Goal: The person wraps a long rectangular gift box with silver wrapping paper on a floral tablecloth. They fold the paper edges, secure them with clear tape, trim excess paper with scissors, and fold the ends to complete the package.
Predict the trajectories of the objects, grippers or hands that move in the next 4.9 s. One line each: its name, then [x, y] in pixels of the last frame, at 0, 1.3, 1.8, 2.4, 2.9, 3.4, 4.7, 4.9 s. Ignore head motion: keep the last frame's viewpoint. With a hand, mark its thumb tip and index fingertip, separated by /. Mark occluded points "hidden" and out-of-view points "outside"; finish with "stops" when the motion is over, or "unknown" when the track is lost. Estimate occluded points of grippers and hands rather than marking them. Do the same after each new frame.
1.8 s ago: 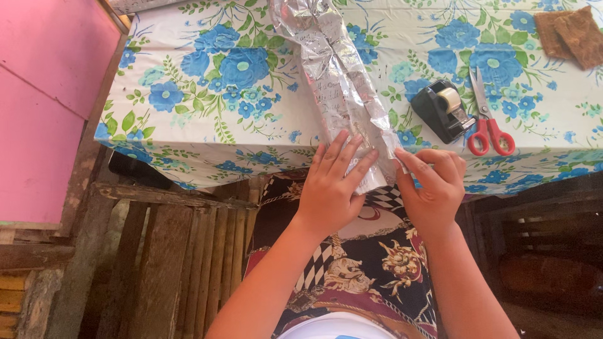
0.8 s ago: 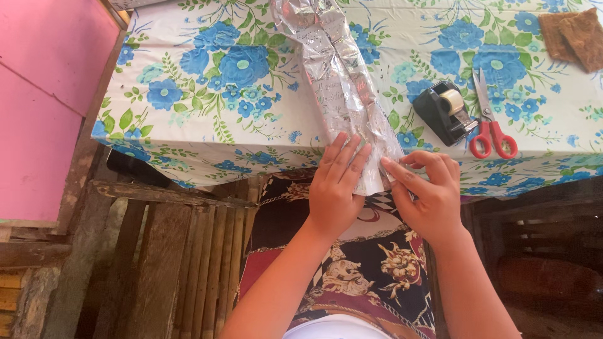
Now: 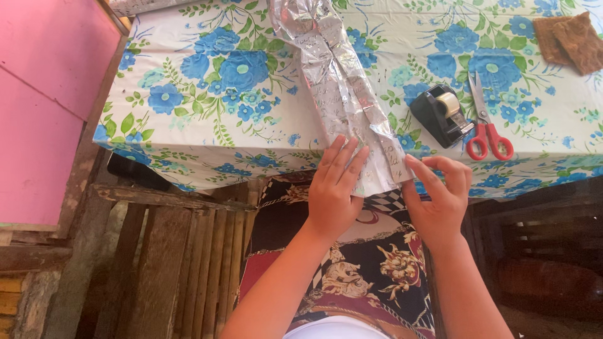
left hand: [352, 185]/[366, 148] [353, 186]/[367, 149] [356, 181]/[373, 156] [353, 150]/[355, 138] [376, 141]/[368, 134] [381, 133]/[372, 128] [369, 141]/[362, 140] [361, 142]/[354, 139]
right hand: [409, 180]/[409, 159] [388, 180]/[377, 165] [395, 166]/[397, 151] [414, 143]/[410, 128] [406, 145]/[398, 134] [404, 147]/[398, 134] [359, 110]/[368, 90] [360, 110]/[369, 92]

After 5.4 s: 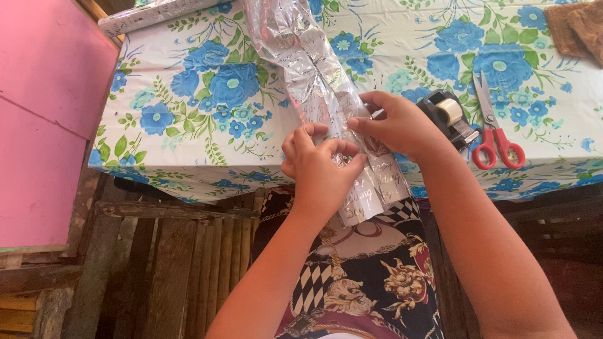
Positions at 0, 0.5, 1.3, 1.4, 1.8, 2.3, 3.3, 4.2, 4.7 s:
left hand: [363, 161]/[354, 157] [365, 158]/[351, 152] [358, 156]/[351, 157] [356, 160]/[349, 157] [360, 149]/[350, 145] [353, 155]/[343, 130] [311, 169]/[342, 165] [332, 154]/[329, 143] [327, 155]/[340, 138]
right hand: [351, 123]/[359, 103] [351, 124]/[359, 103] [350, 125]/[358, 103] [350, 126]/[357, 104] [351, 126]/[359, 102] [351, 126]/[360, 102] [347, 126]/[361, 103] [362, 136]/[368, 114] [364, 134]/[371, 109]

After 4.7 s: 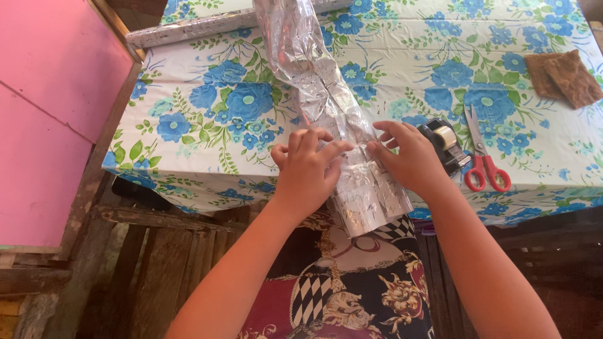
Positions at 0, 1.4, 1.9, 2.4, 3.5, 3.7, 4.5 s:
silver wrapping paper sheet: [330, 111] [333, 118] [333, 118] [333, 118] [334, 121] [355, 119] [351, 162]
left hand: [337, 165]/[350, 150] [323, 204]/[325, 181] [330, 213]/[328, 186] [336, 214]/[329, 184] [325, 208]/[311, 167] [306, 182]/[313, 188] [258, 251]/[261, 222]
right hand: [370, 148]/[377, 126] [430, 193]/[424, 181] [429, 208]/[422, 186] [407, 217]/[415, 196] [393, 181]/[380, 167] [382, 188]/[370, 174] [449, 62]/[461, 63]

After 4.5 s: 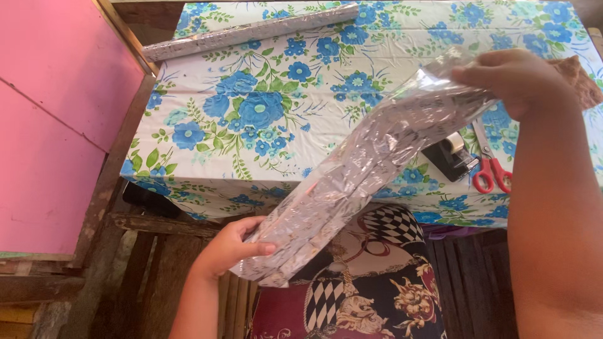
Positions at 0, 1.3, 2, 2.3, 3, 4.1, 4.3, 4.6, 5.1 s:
silver wrapping paper sheet: [363, 165] [344, 117] [349, 128] [348, 128] [353, 128] stops
red-handled scissors: [488, 158] [488, 158] [493, 160] [503, 161] [388, 205] [380, 183] [383, 183] [382, 184] [378, 185]
left hand: [271, 251]/[273, 224] [328, 158]/[295, 98] [340, 163]/[338, 120] [343, 162]/[338, 126] [351, 165]/[349, 111] [363, 167]/[358, 136] [360, 169]/[358, 138] stops
right hand: [457, 71]/[469, 71] [506, 170]/[517, 165] [485, 179]/[509, 177] [490, 179]/[508, 185] [394, 226]/[383, 228] [382, 206]/[377, 208] [385, 207]/[381, 208] [384, 207]/[380, 208] [381, 212]/[378, 207]

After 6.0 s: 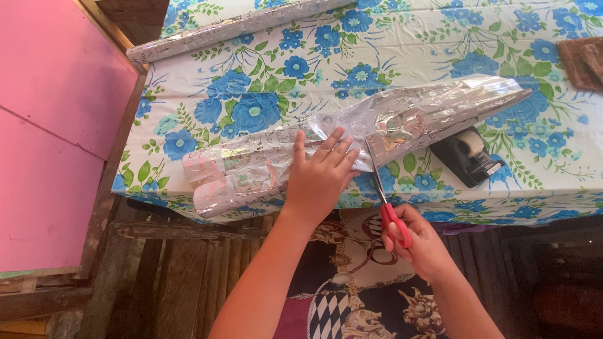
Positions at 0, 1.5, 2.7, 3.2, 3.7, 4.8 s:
silver wrapping paper sheet: [351, 139] [355, 151] [358, 150] [355, 149] [276, 169] [290, 168]
roll of silver wrapping paper: [243, 24] [243, 24] [243, 24] [243, 24] [243, 24] [219, 23]
red-handled scissors: [384, 202] [375, 187] [378, 186] [373, 170] [372, 171] [391, 200]
left hand: [357, 175]/[355, 152] [354, 184]/[357, 176] [353, 184]/[357, 179] [353, 184]/[357, 181] [353, 185]/[357, 182] [179, 86]/[175, 74]
right hand: [392, 221]/[387, 220] [377, 211]/[378, 195] [380, 207]/[382, 195] [375, 191]/[378, 181] [374, 196]/[375, 182] [403, 216]/[398, 207]

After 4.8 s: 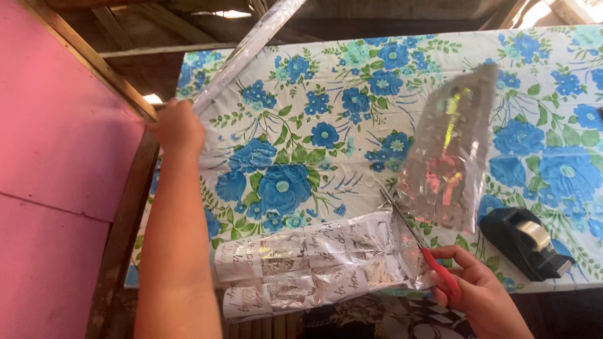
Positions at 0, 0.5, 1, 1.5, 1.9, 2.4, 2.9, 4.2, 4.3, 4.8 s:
silver wrapping paper sheet: [316, 264] [316, 264] [316, 264] [316, 264] [316, 264] [316, 264] [308, 210] [369, 209] [369, 212] [374, 210]
silver wrapping paper offcut: [450, 151] [450, 151] [480, 143] [405, 82] [414, 80] [408, 97] stops
roll of silver wrapping paper: [243, 55] [462, 68] [520, 92] [395, 45] [385, 50] [390, 62] stops
red-handled scissors: [424, 249] [404, 205] [411, 212] [425, 191] [429, 193] [429, 193] [430, 195] [469, 209] stops
black tape dispenser: [525, 243] [525, 243] [525, 243] [525, 243] [520, 185] [397, 86] [400, 109] stops
left hand: [197, 116]/[193, 104] [342, 144]/[345, 140] [397, 150]/[400, 138] [359, 123]/[349, 108] [353, 114]/[359, 81] [358, 118]/[337, 80] [231, 228]/[216, 215] [318, 279]/[331, 273] [356, 302]/[363, 295] [310, 257]/[310, 238]
right hand: [439, 268]/[430, 255] [418, 226]/[412, 213] [420, 229]/[416, 216] [448, 217]/[439, 182] [491, 203]/[531, 149] [376, 105]/[394, 59] [422, 218]/[437, 181] [426, 229]/[433, 199] [420, 223]/[428, 189] [434, 242]/[433, 210]

